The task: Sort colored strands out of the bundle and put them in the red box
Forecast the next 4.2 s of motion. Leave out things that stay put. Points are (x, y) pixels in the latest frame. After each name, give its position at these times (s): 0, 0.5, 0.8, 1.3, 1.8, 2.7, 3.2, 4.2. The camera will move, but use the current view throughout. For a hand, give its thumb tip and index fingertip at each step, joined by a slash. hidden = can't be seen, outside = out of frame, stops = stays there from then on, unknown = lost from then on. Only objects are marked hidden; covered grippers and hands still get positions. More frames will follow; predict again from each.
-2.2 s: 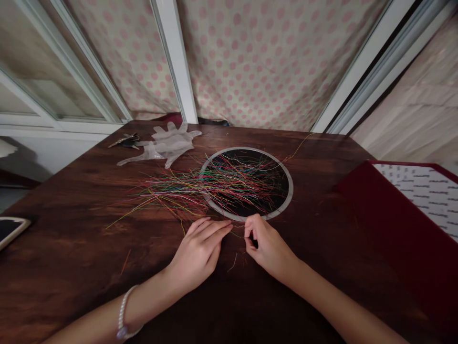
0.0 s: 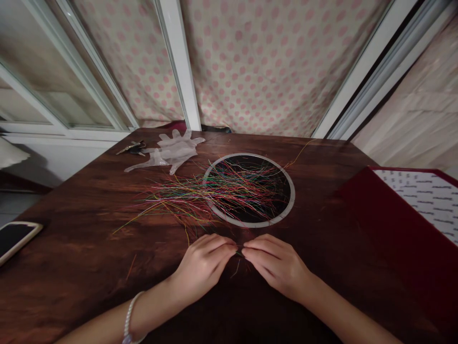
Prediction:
thin yellowish strand: (240, 248) (245, 248) (244, 250) (247, 251) (252, 256) (246, 259) (248, 257) (248, 263)
left hand: (231, 251)/(239, 252) (233, 257)/(247, 252) (234, 254)/(246, 252) (230, 259)/(247, 256) (233, 250)/(249, 254) (238, 259)/(248, 259) (240, 259)/(249, 257) (233, 264)/(249, 264)
right hand: (253, 256)/(241, 255) (261, 253)/(247, 244) (254, 261)/(243, 260) (254, 261)/(247, 258) (256, 255)/(254, 269) (248, 269)/(245, 264) (258, 267)/(249, 264) (248, 266)/(248, 269)

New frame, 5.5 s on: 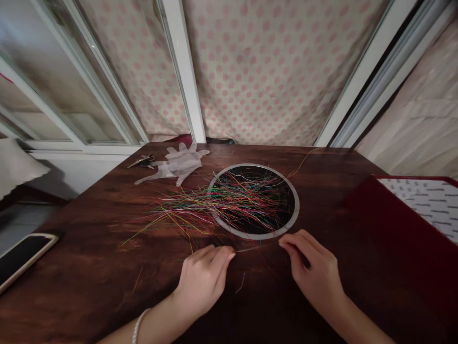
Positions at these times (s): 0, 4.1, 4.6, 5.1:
long red strand: hidden hidden (271, 196) (215, 231)
right hand: (287, 242)/(280, 246) (283, 208)/(276, 204) (297, 198)/(293, 202) (261, 278)/(251, 276)

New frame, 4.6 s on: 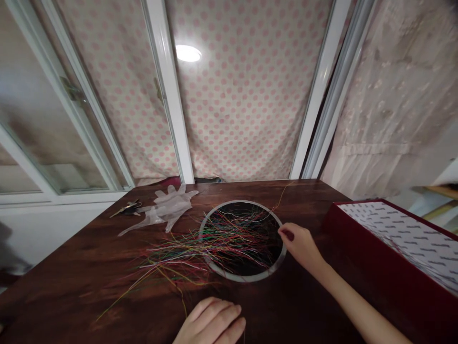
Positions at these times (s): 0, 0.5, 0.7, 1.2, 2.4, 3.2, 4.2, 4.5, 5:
long red strand: (261, 232) (213, 278) (178, 312) (174, 313) (174, 312) (174, 311) (174, 311) (175, 307) (180, 296)
right hand: (284, 231)/(281, 235) (263, 321)/(253, 322) (256, 314)/(250, 319) (273, 265)/(265, 261) (312, 235)/(311, 237) (254, 306)/(250, 303) (269, 270)/(263, 271) (259, 295)/(255, 286) (265, 289)/(261, 283)

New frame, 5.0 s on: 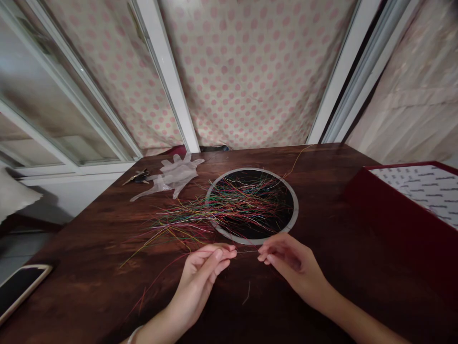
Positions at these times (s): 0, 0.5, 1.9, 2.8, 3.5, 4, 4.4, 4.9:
long red strand: (179, 258) (179, 261) (180, 253) (181, 255) (179, 252) (188, 259) (179, 287) (195, 319)
left hand: (225, 251)/(228, 254) (227, 261)/(235, 267) (233, 256)/(238, 269) (231, 258)/(236, 266) (222, 260)/(226, 275) (235, 266)/(237, 281) (240, 273)/(248, 271) (234, 274)/(246, 272)
right hand: (269, 254)/(265, 249) (263, 254)/(262, 256) (269, 253)/(268, 244) (271, 246)/(270, 239) (269, 248)/(264, 244) (269, 254)/(267, 242) (272, 262)/(267, 249) (277, 269)/(275, 267)

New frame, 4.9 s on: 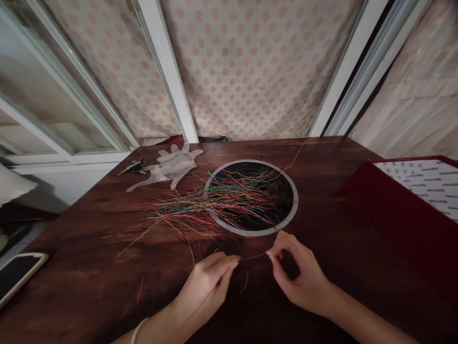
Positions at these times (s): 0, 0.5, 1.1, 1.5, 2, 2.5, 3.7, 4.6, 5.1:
long red strand: (192, 308) (186, 301) (164, 294) (163, 300) (162, 275) (175, 254) (164, 278) (182, 270) (182, 258)
left hand: (232, 264)/(244, 262) (230, 264)/(238, 265) (233, 266)/(242, 272) (234, 268)/(243, 273) (236, 268)/(243, 279) (236, 266)/(240, 281) (237, 273)/(245, 283) (247, 277)/(257, 281) (251, 273)/(256, 275)
right hand: (275, 260)/(273, 258) (278, 257)/(278, 258) (268, 254)/(278, 252) (266, 262)/(270, 255) (266, 264)/(252, 258) (274, 253)/(255, 249) (262, 254)/(264, 261) (270, 245)/(268, 247) (260, 265)/(254, 267)

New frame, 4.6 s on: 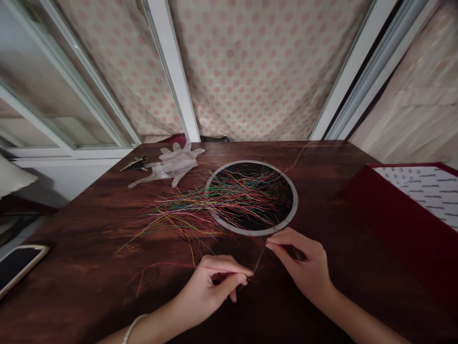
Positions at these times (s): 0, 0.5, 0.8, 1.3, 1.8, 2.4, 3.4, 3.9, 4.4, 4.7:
long red strand: (182, 266) (183, 254) (186, 257) (178, 253) (180, 254) (181, 263) (164, 296) (172, 261) (175, 248) (182, 243)
left hand: (246, 275)/(255, 279) (250, 271)/(255, 274) (252, 271)/(254, 279) (247, 273)/(249, 281) (246, 278)/(252, 288) (245, 280)/(252, 290) (247, 285)/(250, 293) (245, 277)/(251, 288) (245, 275)/(248, 287) (244, 276)/(246, 286)
right hand: (270, 245)/(267, 246) (259, 264)/(253, 265) (254, 269)/(246, 267) (249, 274)/(244, 269) (249, 286)/(247, 278) (248, 287)/(253, 280) (258, 283)/(258, 289) (254, 266)/(258, 278) (263, 273)/(262, 277) (260, 270)/(264, 269)

